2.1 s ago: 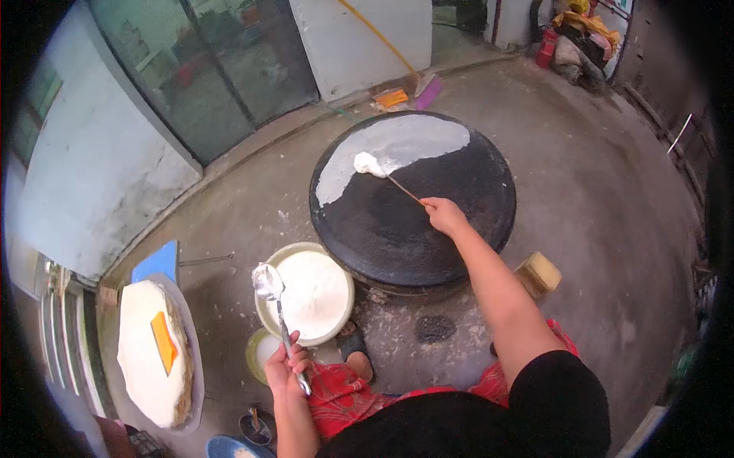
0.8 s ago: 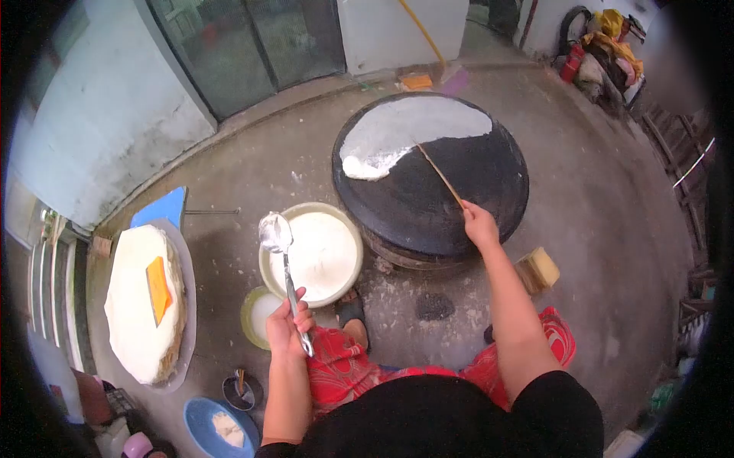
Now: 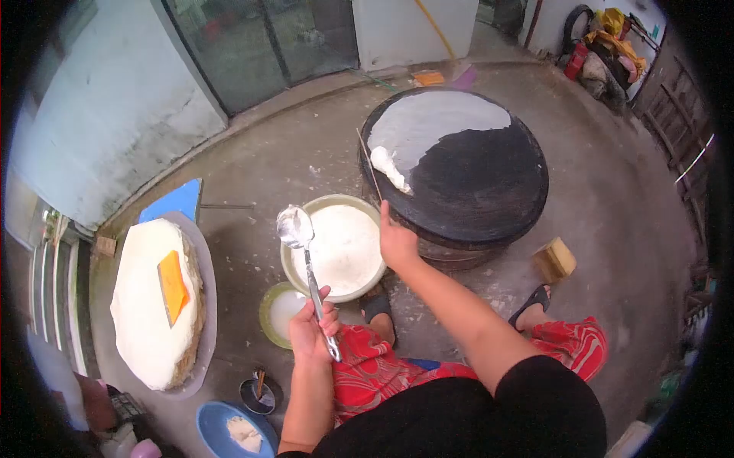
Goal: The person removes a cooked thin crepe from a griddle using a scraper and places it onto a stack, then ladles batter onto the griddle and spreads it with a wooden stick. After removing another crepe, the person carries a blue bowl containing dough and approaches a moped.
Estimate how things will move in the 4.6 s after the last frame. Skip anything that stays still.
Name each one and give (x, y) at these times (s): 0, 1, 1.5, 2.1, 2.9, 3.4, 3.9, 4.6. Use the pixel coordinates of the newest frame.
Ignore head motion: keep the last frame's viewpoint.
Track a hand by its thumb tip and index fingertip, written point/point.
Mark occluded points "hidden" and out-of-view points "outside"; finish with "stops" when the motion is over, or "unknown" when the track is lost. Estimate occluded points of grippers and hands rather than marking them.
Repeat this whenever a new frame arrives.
wooden spreading stick: (373, 175) (410, 217) (401, 236) (459, 239) (505, 234) (489, 245) (524, 237) (544, 186)
metal ladle: (312, 281) (300, 286) (302, 290) (305, 289) (322, 283) (337, 273) (356, 264) (376, 248)
left hand: (307, 299)/(325, 289) (297, 306)/(315, 296) (297, 306)/(314, 296) (300, 303)/(318, 295) (314, 297)/(334, 288) (330, 288)/(348, 280) (348, 279)/(365, 271) (368, 262)/(384, 254)
right hand: (392, 236)/(395, 206) (398, 261)/(415, 231) (401, 280)/(412, 247) (446, 287)/(461, 255) (502, 280)/(505, 258) (512, 278)/(512, 257) (545, 265)/(546, 245) (556, 216)/(554, 199)

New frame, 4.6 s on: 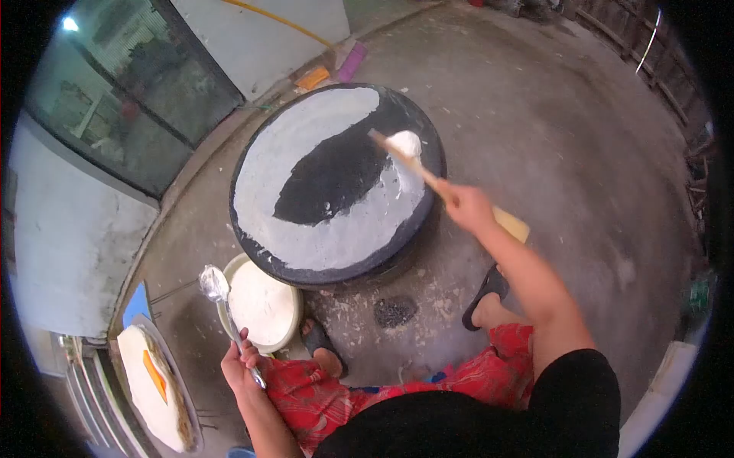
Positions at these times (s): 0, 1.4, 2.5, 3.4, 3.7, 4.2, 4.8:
wooden spreading stick: (424, 174) (416, 113) (357, 165) (323, 193) (330, 195) (303, 246) (344, 208)
metal ladle: (234, 327) (244, 309) (234, 331) (228, 340) stops
left hand: (231, 340)/(242, 330) (240, 326)/(253, 316) (232, 346)/(243, 336) (227, 355)/(238, 345) stops
right hand: (456, 205)/(443, 186) (432, 130)/(427, 122) (388, 182)/(383, 175) (354, 202)/(350, 195) (360, 211)/(356, 203) (338, 266)/(320, 251) (378, 248)/(368, 228)

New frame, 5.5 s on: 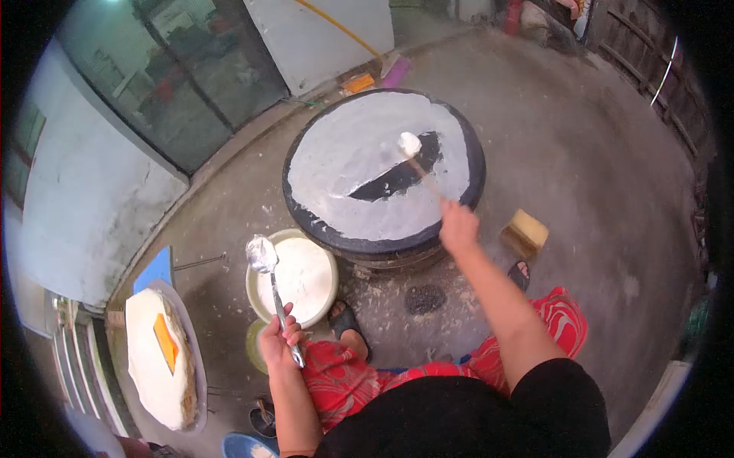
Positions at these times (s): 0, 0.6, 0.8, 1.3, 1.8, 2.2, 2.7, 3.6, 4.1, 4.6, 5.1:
wooden spreading stick: (429, 182) (462, 200) (473, 166) (439, 190) (441, 193) (410, 220) (422, 214) (460, 207) (485, 206) (435, 235) (433, 234)
metal ladle: (278, 301) (279, 300) (280, 299) (282, 297) (279, 301) (277, 302) (277, 305) (279, 301) (283, 297) (343, 280) (367, 241)
left hand: (273, 316)/(287, 305) (275, 313)/(289, 303) (275, 312)/(290, 302) (277, 312)/(292, 302) (274, 314)/(289, 306) (272, 317)/(287, 308) (271, 318)/(287, 311) (274, 316)/(288, 307) (277, 316)/(295, 308) (339, 310)/(351, 305) (373, 270)/(381, 274)
right hand: (446, 223)/(442, 203) (470, 214)/(472, 199) (484, 190)/(480, 182) (465, 206)/(461, 200) (455, 218)/(452, 210) (443, 233)/(436, 223) (441, 262)/(438, 237) (477, 251)/(480, 231) (493, 234)/(488, 225) (464, 260)/(458, 250) (450, 269)/(447, 257)

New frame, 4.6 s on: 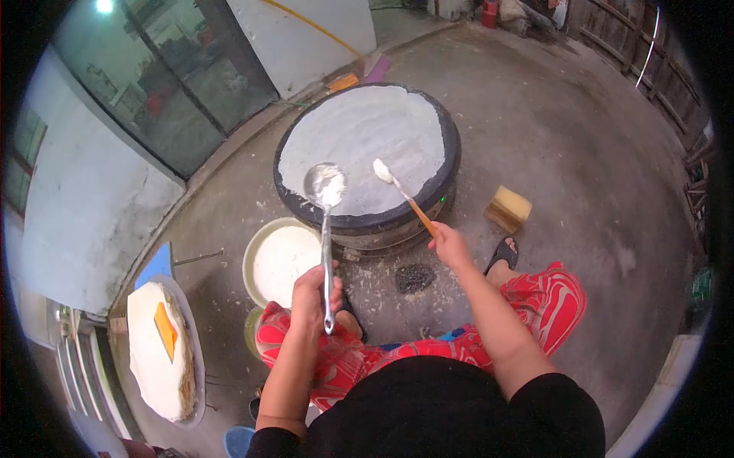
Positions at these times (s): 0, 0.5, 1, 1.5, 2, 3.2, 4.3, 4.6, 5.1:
wooden spreading stick: (414, 206) (411, 205) (414, 195) (426, 202) (368, 217) (334, 151) (374, 131) (382, 132) (326, 177)
metal ladle: (327, 246) (350, 213) (335, 212) (241, 276) (288, 303) stops
left hand: (322, 268)/(333, 265) (354, 235)/(362, 240) (319, 232)/(338, 220) (235, 292)/(249, 285) (279, 314)/(291, 310) (287, 334)/(267, 319) (289, 333)/(271, 316) stops
right hand: (443, 228)/(437, 220) (430, 237)/(426, 226) (433, 217)/(428, 205) (431, 232)/(429, 225) (392, 265)/(389, 228) (361, 166)/(358, 158) (391, 154)/(389, 150) (393, 158)/(392, 156) (363, 180)/(358, 178)

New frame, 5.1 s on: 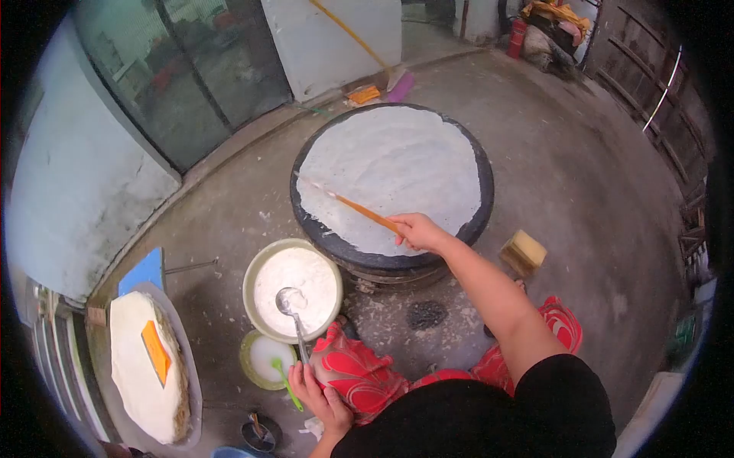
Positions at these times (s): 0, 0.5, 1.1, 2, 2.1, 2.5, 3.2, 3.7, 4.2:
wooden spreading stick: (361, 210) (426, 204) (458, 206) (464, 254) (465, 258) (474, 242) (314, 313) (279, 350) (279, 347)
green plastic brush: (284, 380) (284, 380) (284, 380) (284, 380) (284, 380) (284, 380) (270, 377) (289, 377) (274, 369)
right hand: (404, 220)/(397, 215) (443, 234)/(440, 224) (462, 248)/(455, 237) (485, 301)/(480, 289) (483, 313)/(482, 298) (489, 309)/(489, 291) (370, 328)/(355, 311) (293, 344)/(288, 343) (297, 340)/(289, 343)

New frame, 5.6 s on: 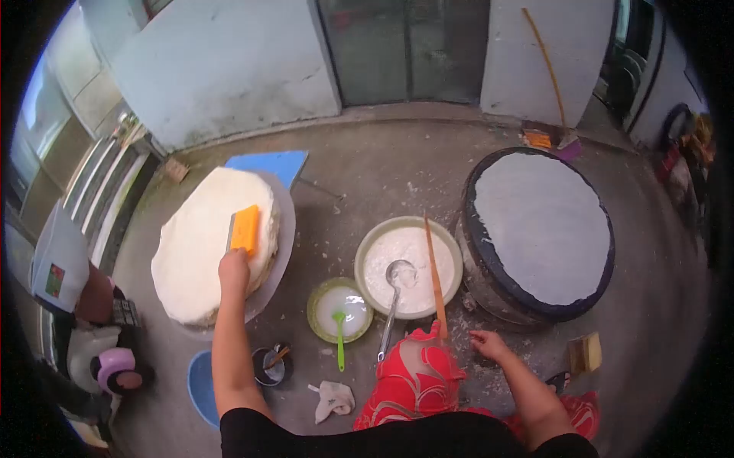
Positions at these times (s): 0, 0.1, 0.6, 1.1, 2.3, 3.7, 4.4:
orange scraper with metal blade: (243, 230) (241, 224) (475, 321) (615, 291) (553, 146) (595, 308) (539, 317)
left hand: (243, 258)/(242, 257) (231, 251)/(232, 248) (453, 337)/(473, 317) (442, 355)/(440, 331) (482, 270)/(468, 259) (445, 355)/(443, 333) (467, 353)/(475, 332)
right hand: (471, 342)/(470, 332) (475, 341)/(474, 331) (507, 335)/(510, 310) (621, 289)/(630, 286) (565, 151)/(562, 136) (597, 311)/(607, 311) (552, 332)/(552, 322)

